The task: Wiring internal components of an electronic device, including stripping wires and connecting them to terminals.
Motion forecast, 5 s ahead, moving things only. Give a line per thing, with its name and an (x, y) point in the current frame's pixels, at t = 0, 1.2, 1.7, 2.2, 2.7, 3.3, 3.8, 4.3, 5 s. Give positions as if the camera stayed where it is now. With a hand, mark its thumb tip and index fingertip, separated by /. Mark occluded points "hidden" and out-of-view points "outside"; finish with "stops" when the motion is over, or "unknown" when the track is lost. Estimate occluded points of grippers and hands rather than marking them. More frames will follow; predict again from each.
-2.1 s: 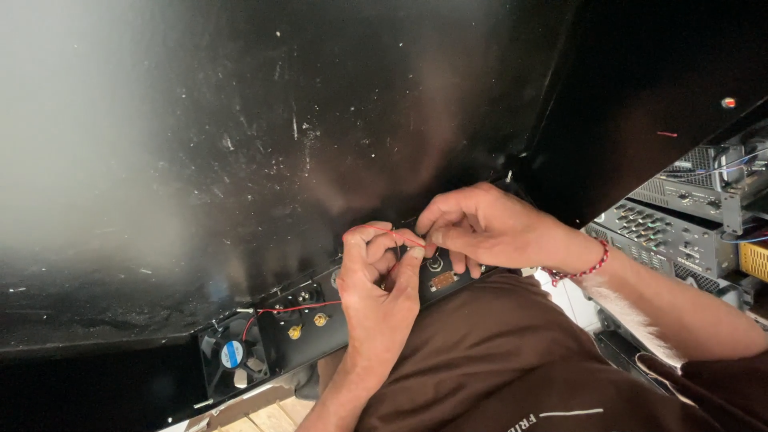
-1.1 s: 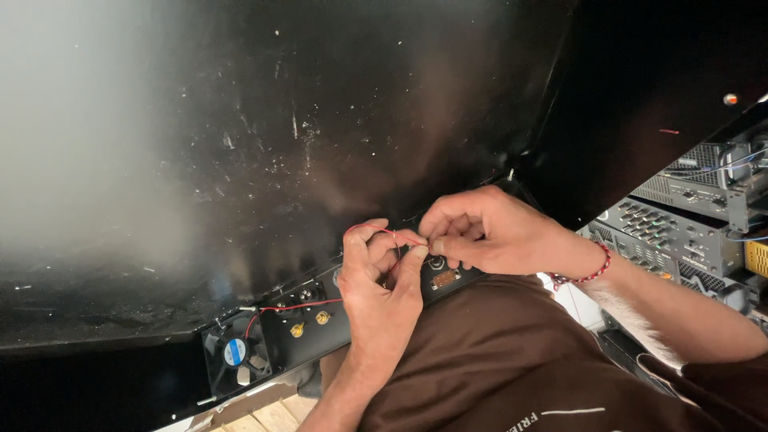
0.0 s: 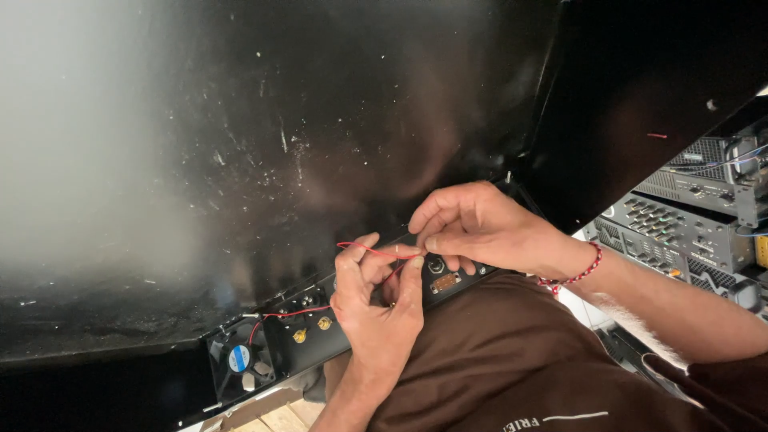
right hand: (425, 246)/(413, 238) (452, 209)/(439, 199) (423, 248)/(417, 242) (419, 258)/(428, 262) (423, 242)/(417, 251) (424, 245)/(422, 249) (429, 253)/(411, 248) (433, 248)/(423, 262) (424, 247)/(415, 257)

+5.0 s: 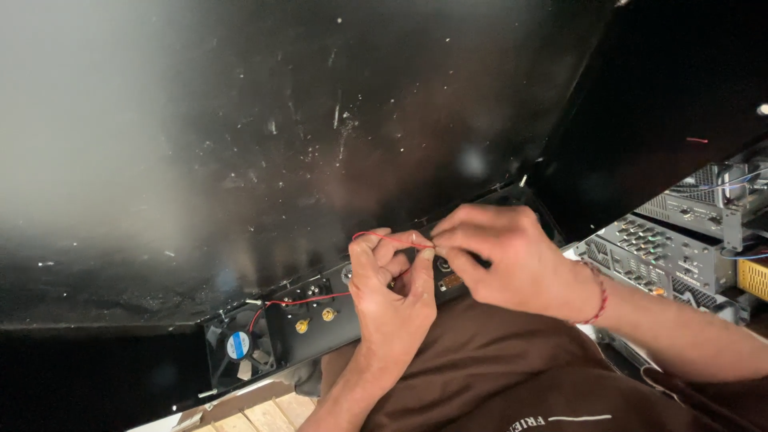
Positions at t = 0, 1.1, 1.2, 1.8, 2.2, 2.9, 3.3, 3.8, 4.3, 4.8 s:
red and black fan wire: (365, 233) (367, 230) (367, 230) (367, 228) (367, 230) (364, 232) (358, 236) (362, 252) (355, 240) (368, 249)
left hand: (426, 252)/(396, 249) (420, 249)/(393, 248) (418, 248)/(392, 242) (416, 245)/(389, 243) (416, 246)/(390, 244) (412, 242)/(392, 243) (392, 246)/(379, 233) (410, 243)/(419, 231) (391, 253)/(394, 237) (437, 276)/(426, 258)
right hand: (443, 241)/(434, 251) (439, 244)/(437, 242) (435, 240)/(447, 244) (452, 233)/(443, 242) (442, 235)/(442, 240) (448, 224)/(459, 238) (475, 227)/(454, 234) (451, 225)/(422, 221) (449, 238)/(437, 244) (443, 232)/(437, 240)

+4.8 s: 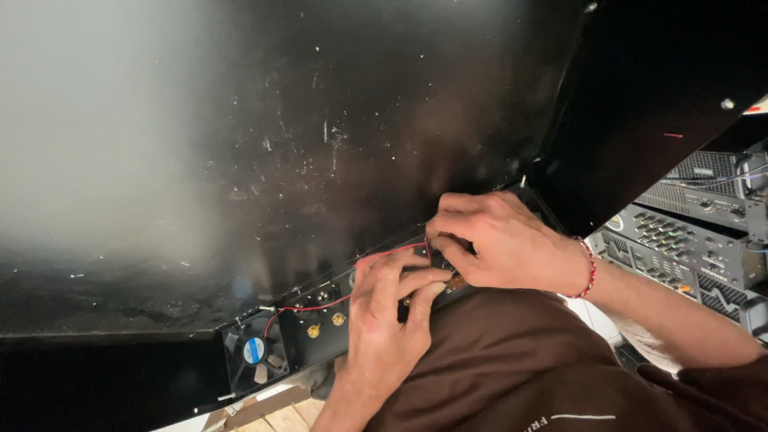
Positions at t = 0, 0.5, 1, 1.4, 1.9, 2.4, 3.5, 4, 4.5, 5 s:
red and black fan wire: (370, 254) (359, 228) (364, 238) (364, 244) (368, 238) (362, 235) (365, 244) stops
left hand: (436, 278)/(424, 261) (421, 249)/(395, 223) (424, 245)/(399, 219) (426, 249)/(386, 219) (420, 246)/(386, 228) (410, 240)/(399, 231) (438, 254)/(423, 225) (433, 252)/(418, 225) (430, 241)/(418, 224) (431, 245)/(418, 224)
right hand: (442, 235)/(437, 244) (455, 249)/(451, 257) (466, 240)/(454, 251) (463, 234)/(446, 242) (458, 232)/(446, 236) (464, 233)/(446, 245) (458, 231)/(444, 249) (454, 248)/(456, 261) (456, 238)/(468, 256) (455, 240)/(451, 254)

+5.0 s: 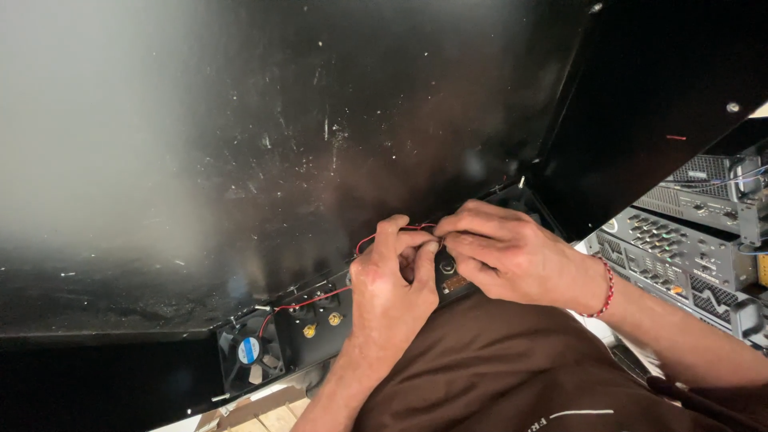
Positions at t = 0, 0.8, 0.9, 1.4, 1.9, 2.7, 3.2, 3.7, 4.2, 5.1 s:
left hand: (429, 245)/(416, 224) (440, 251)/(417, 227) (440, 250)/(421, 228) (440, 250)/(417, 226) (439, 250)/(413, 226) (426, 245)/(401, 232) (424, 242)/(400, 230) (424, 244)/(406, 234) (417, 243)/(402, 239) (428, 244)/(421, 255)
right hand: (453, 241)/(449, 254) (461, 239)/(455, 242) (468, 240)/(458, 237) (456, 234)/(456, 245) (455, 236)/(456, 245) (452, 219)/(448, 222) (443, 243)/(433, 237) (444, 235)/(455, 243) (451, 234)/(433, 241) (451, 242)/(451, 252)

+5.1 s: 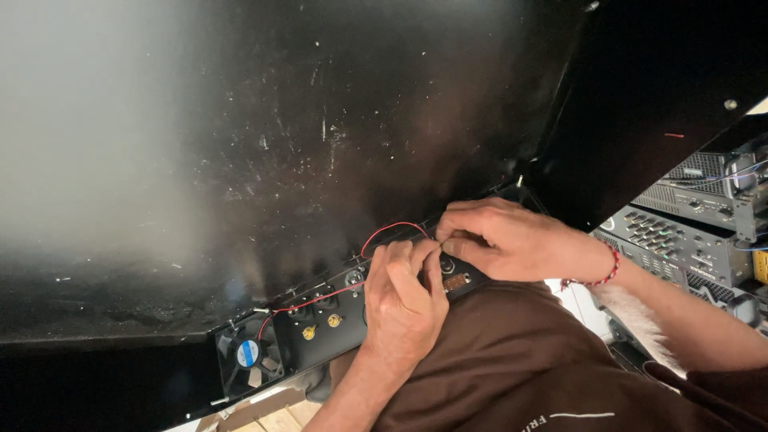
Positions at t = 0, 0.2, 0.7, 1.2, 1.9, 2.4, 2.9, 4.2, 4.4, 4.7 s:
red and black fan wire: (368, 239) (363, 237) (365, 239) (359, 247) (356, 250) (359, 241) (358, 242) (357, 251) stops
left hand: (428, 246)/(421, 257) (427, 245)/(408, 241) (432, 251)/(414, 235) (437, 251)/(418, 233) (431, 252)/(414, 233) (422, 246)/(395, 239) (419, 248)/(399, 255) (429, 245)/(416, 235) stops
right hand: (451, 243)/(451, 253) (459, 230)/(438, 239) (453, 237)/(444, 238) (446, 240)/(460, 252) (448, 240)/(456, 255) (452, 225)/(448, 222) (456, 236)/(434, 243) (444, 236)/(447, 244) (442, 233)/(449, 248) (443, 233)/(460, 251)

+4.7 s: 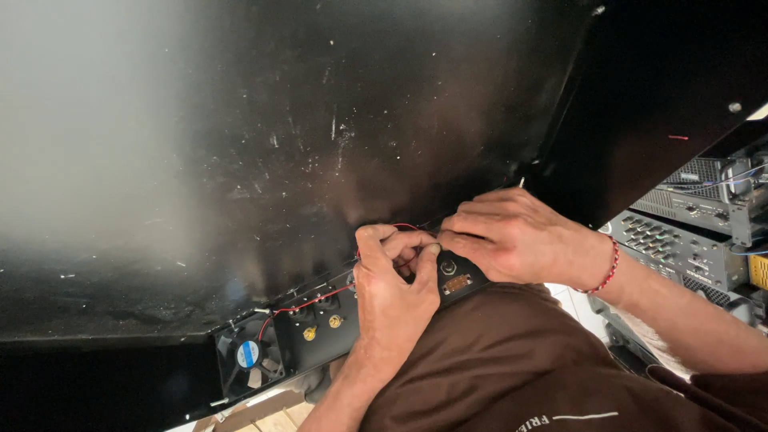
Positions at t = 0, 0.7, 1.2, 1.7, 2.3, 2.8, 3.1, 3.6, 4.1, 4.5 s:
red and black fan wire: (358, 252) (358, 252) (364, 244) (358, 253) (359, 249) (367, 236) (365, 235) (369, 240) (361, 253) (361, 253)
left hand: (432, 247)/(418, 237) (432, 246)/(419, 237) (428, 244)/(408, 231) (426, 245)/(405, 232) (426, 247)/(404, 245) (426, 245)/(417, 243) (425, 241)/(410, 244) (427, 242)/(414, 241) (427, 245)/(403, 242) (427, 246)/(403, 243)
right hand: (445, 234)/(462, 251) (448, 235)/(451, 246) (451, 223)/(456, 240) (457, 242)/(447, 247) (460, 240)/(441, 240) (447, 251)/(448, 250) (446, 247)/(431, 241) (448, 241)/(445, 256) (451, 233)/(446, 232) (450, 235)/(449, 242)

